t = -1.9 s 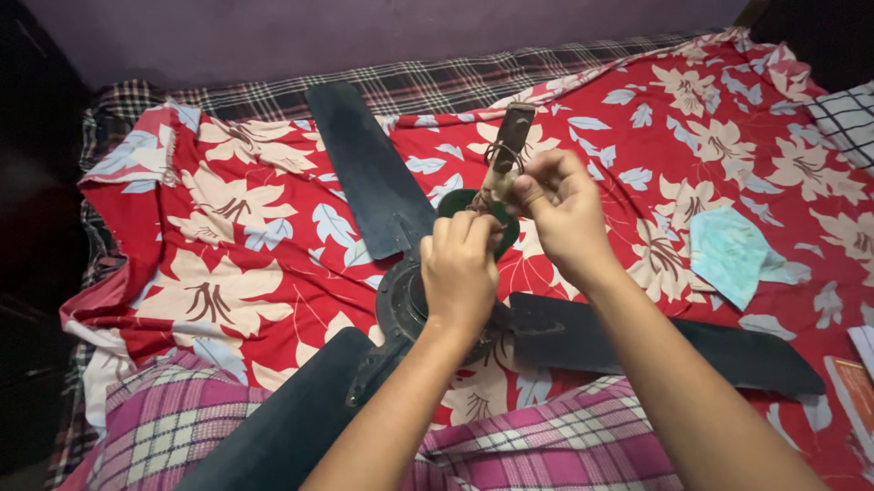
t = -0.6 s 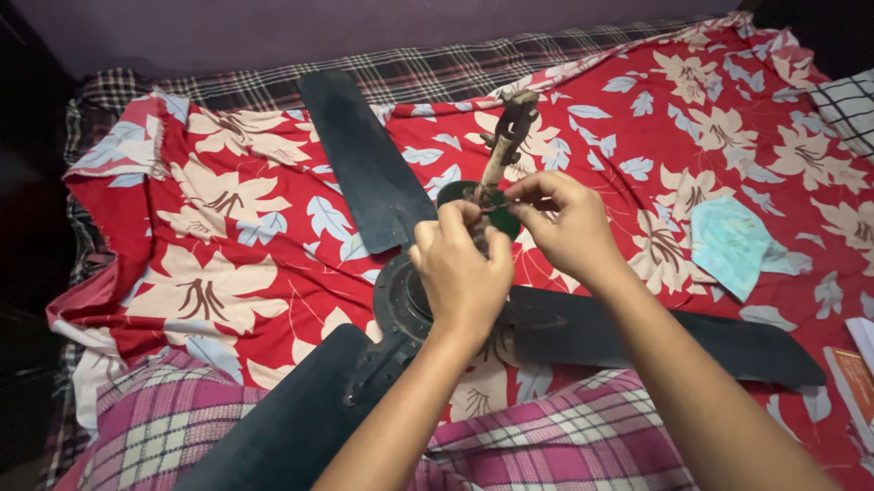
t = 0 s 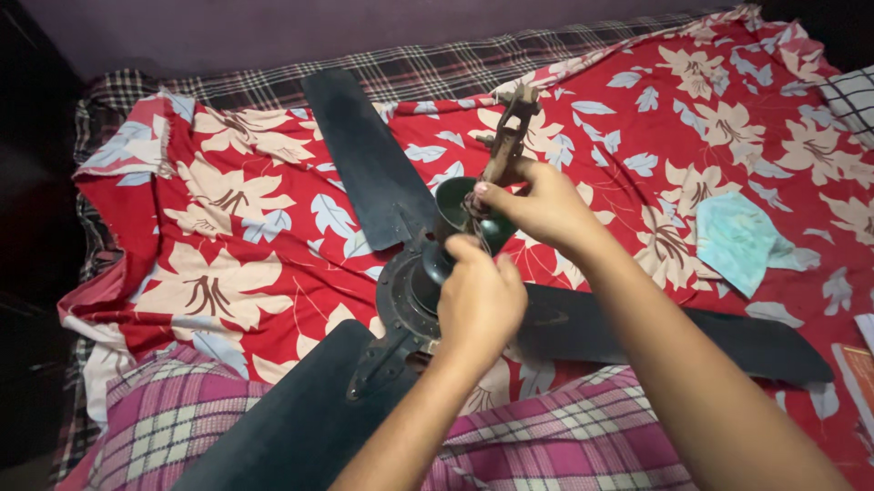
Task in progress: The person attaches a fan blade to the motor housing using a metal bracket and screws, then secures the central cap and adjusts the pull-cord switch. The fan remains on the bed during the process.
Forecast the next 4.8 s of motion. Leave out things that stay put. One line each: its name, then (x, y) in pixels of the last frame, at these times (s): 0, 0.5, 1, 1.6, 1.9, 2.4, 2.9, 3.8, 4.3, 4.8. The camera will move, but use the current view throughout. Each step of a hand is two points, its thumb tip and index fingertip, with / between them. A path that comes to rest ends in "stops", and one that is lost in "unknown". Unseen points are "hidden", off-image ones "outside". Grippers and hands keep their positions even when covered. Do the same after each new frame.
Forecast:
dark three-blade ceiling fan: (437, 284) (439, 293) (441, 298) (441, 298) (443, 300) (442, 297) (442, 301) (448, 303) stops
beige plug with twisted cord: hidden hidden hidden hidden hidden (444, 377) (469, 376) hidden hidden hidden
left hand: (506, 251)/(473, 248) (495, 327)/(484, 335) (491, 356)/(485, 359) (500, 355)/(492, 363) (495, 361)/(488, 361) (473, 391)/(465, 349) (463, 404)/(477, 329) (436, 254)/(434, 275) (437, 247)/(441, 286) (447, 261)/(450, 261)
right hand: (483, 186)/(487, 178) (486, 183)/(488, 177) (493, 175)/(493, 145) (493, 169)/(497, 161) (485, 173)/(505, 170) (483, 170)/(505, 155) (482, 170)/(505, 150) (467, 167)/(497, 154) (480, 177)/(482, 176) (488, 209)/(483, 186)

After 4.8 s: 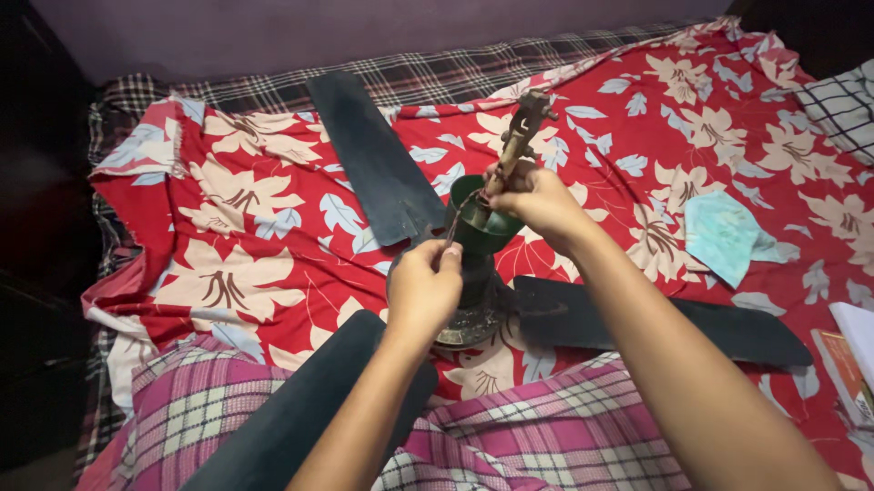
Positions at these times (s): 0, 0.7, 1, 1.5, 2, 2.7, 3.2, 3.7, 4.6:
beige plug with twisted cord: hidden hidden (483, 238) hidden hidden (510, 188) (454, 123) (481, 125) (535, 168)
left hand: (454, 244)/(456, 245) (468, 233)/(459, 205) (487, 236)/(474, 204) (545, 257)/(501, 189) (481, 202)/(474, 181) (486, 202)/(484, 188) (457, 143)/(452, 137) (489, 141)/(484, 139) (505, 167)/(511, 174)
right hand: (491, 198)/(486, 177) (489, 199)/(508, 163) (486, 198)/(503, 185) (499, 205)/(500, 209) (505, 206)/(505, 199) (515, 199)/(534, 168) (525, 182)/(523, 163) (521, 130)/(510, 125) (559, 154)/(538, 170)

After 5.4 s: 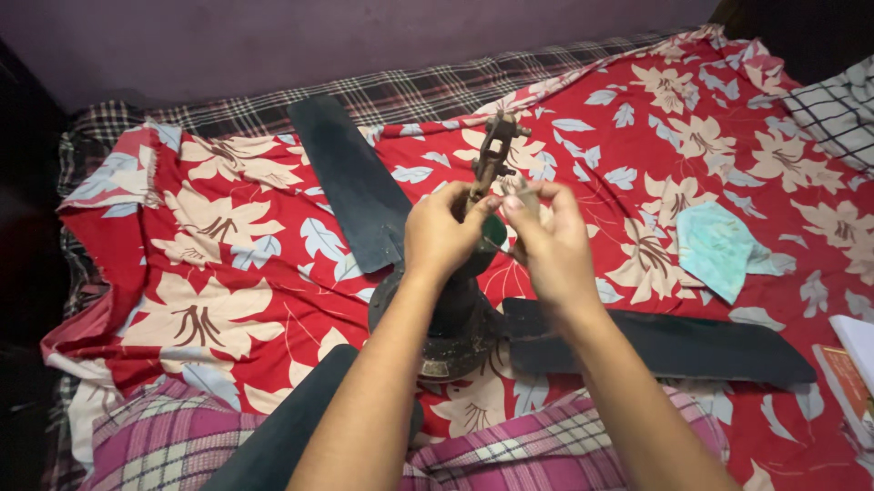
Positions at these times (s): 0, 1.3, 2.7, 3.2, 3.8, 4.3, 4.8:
dark three-blade ceiling fan: (437, 314) (430, 304) (431, 299) (429, 280) (436, 290) (427, 293) (430, 302)
beige plug with twisted cord: (524, 199) (499, 156) hidden hidden (516, 130) (484, 113) (494, 126)
left hand: (496, 197)/(479, 193) (475, 194)/(469, 189) (505, 99)/(510, 112) (548, 103)/(515, 111) (482, 133)/(474, 100) (471, 144)/(492, 144) (482, 155)/(488, 155)
right hand: (515, 200)/(522, 190) (497, 161)/(512, 153) (500, 163)/(511, 137) (489, 148)/(509, 150) (535, 149)/(516, 142) (482, 145)/(494, 144) (507, 147)/(511, 171)

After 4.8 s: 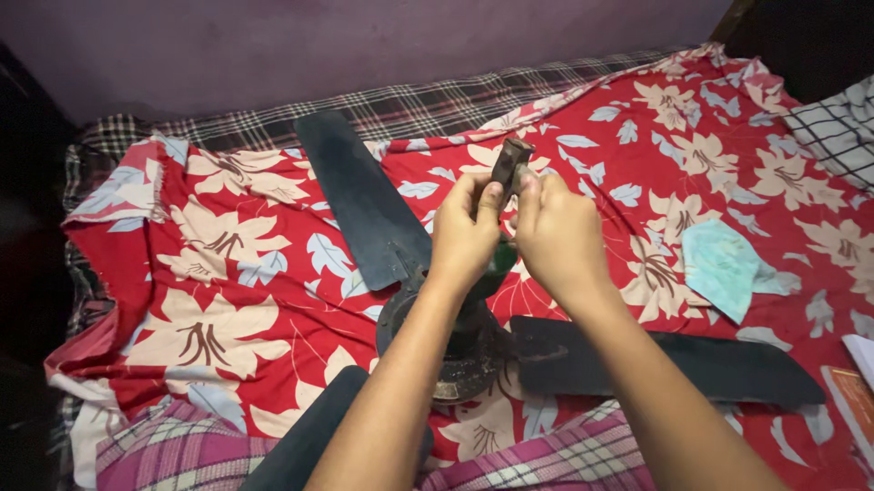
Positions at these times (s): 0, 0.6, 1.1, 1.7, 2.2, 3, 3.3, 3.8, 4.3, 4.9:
dark three-blade ceiling fan: (445, 330) (443, 328) (443, 333) (442, 329) (449, 330) (443, 307) (432, 288) (431, 276) (429, 280) (432, 268)
green canopy cup: (494, 261) (494, 261) (494, 261) (494, 261) (494, 261) (494, 261) (494, 261) (494, 261) (454, 211) (455, 204)
beige plug with twisted cord: (523, 166) (533, 176) (530, 175) (529, 182) (463, 101) stops
left hand: (499, 182)/(504, 180) (501, 188)/(500, 176) (499, 193)/(496, 183) (504, 193)/(501, 180) (447, 297)/(367, 262) (428, 374)/(405, 309) (411, 347)/(396, 284) (413, 340)/(392, 271) (402, 339)/(367, 295) (409, 298)/(368, 265)
right hand: (526, 176)/(529, 198) (527, 171)/(530, 183) (526, 173)/(526, 181) (556, 177)/(536, 184) (512, 276)/(546, 251) (431, 346)/(486, 297) (414, 324)/(476, 282) (414, 314)/(470, 272) (426, 224)/(487, 190) (497, 203)/(518, 185)

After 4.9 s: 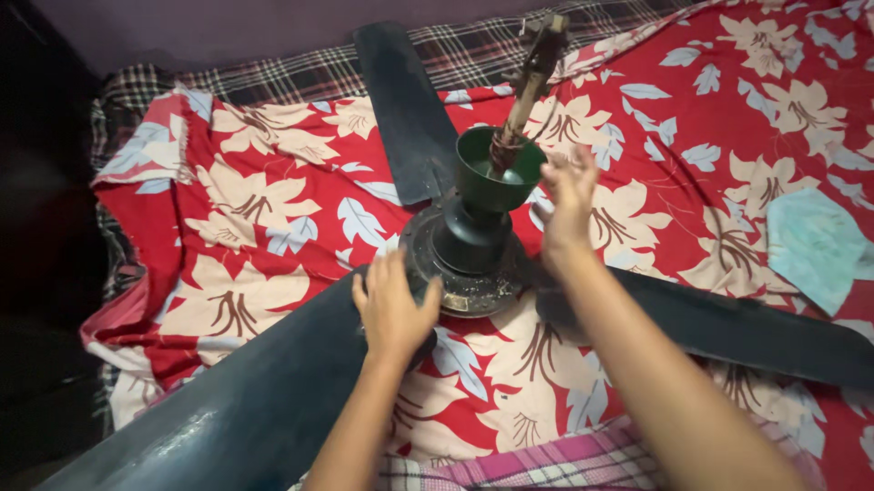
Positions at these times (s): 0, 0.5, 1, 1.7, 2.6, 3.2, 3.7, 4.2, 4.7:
green canopy cup: (498, 169) (522, 144) (542, 97) (534, 98) (541, 80) (541, 80) (552, 91) (550, 101) (544, 101)
left hand: (444, 277)/(399, 238) (502, 162)/(483, 108) (514, 92)/(501, 50) (475, 58)/(504, 74) (525, 162)/(489, 126) (429, 233)/(416, 218) (513, 17)/(480, 35) (529, 37)/(533, 63) (553, 16)/(558, 63)
right hand: (549, 169)/(575, 146) (525, 182)/(556, 110) (565, 125)/(614, 37) (613, 78)/(532, 91) (447, 246)/(482, 188) (451, 227)/(507, 201) (508, 118)/(606, 43) (558, 81)/outside (572, 14)/(543, 71)

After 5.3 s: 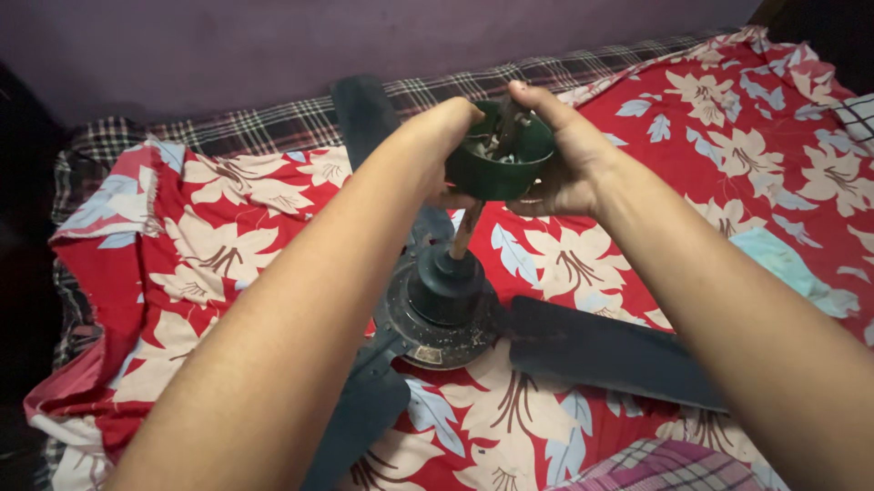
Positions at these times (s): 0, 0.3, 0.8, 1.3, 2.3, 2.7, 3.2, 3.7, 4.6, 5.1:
left hand: (480, 114)/(483, 144) (501, 73)/(500, 139) (515, 86)/(515, 133) (425, 172)/(389, 204) (471, 74)/(484, 117) (525, 87)/(508, 136) (531, 85)/(520, 129) (509, 95)/(516, 144) (443, 95)/(445, 106) outside/(116, 445)
right hand: (518, 82)/(497, 133) (526, 77)/(486, 133) (515, 89)/(490, 133) (558, 143)/(536, 198) (491, 180)/(464, 171) (449, 195)/(447, 196) (449, 189)/(441, 195) (441, 206)/(442, 197) (440, 221)/(461, 209) (373, 423)/(365, 328)

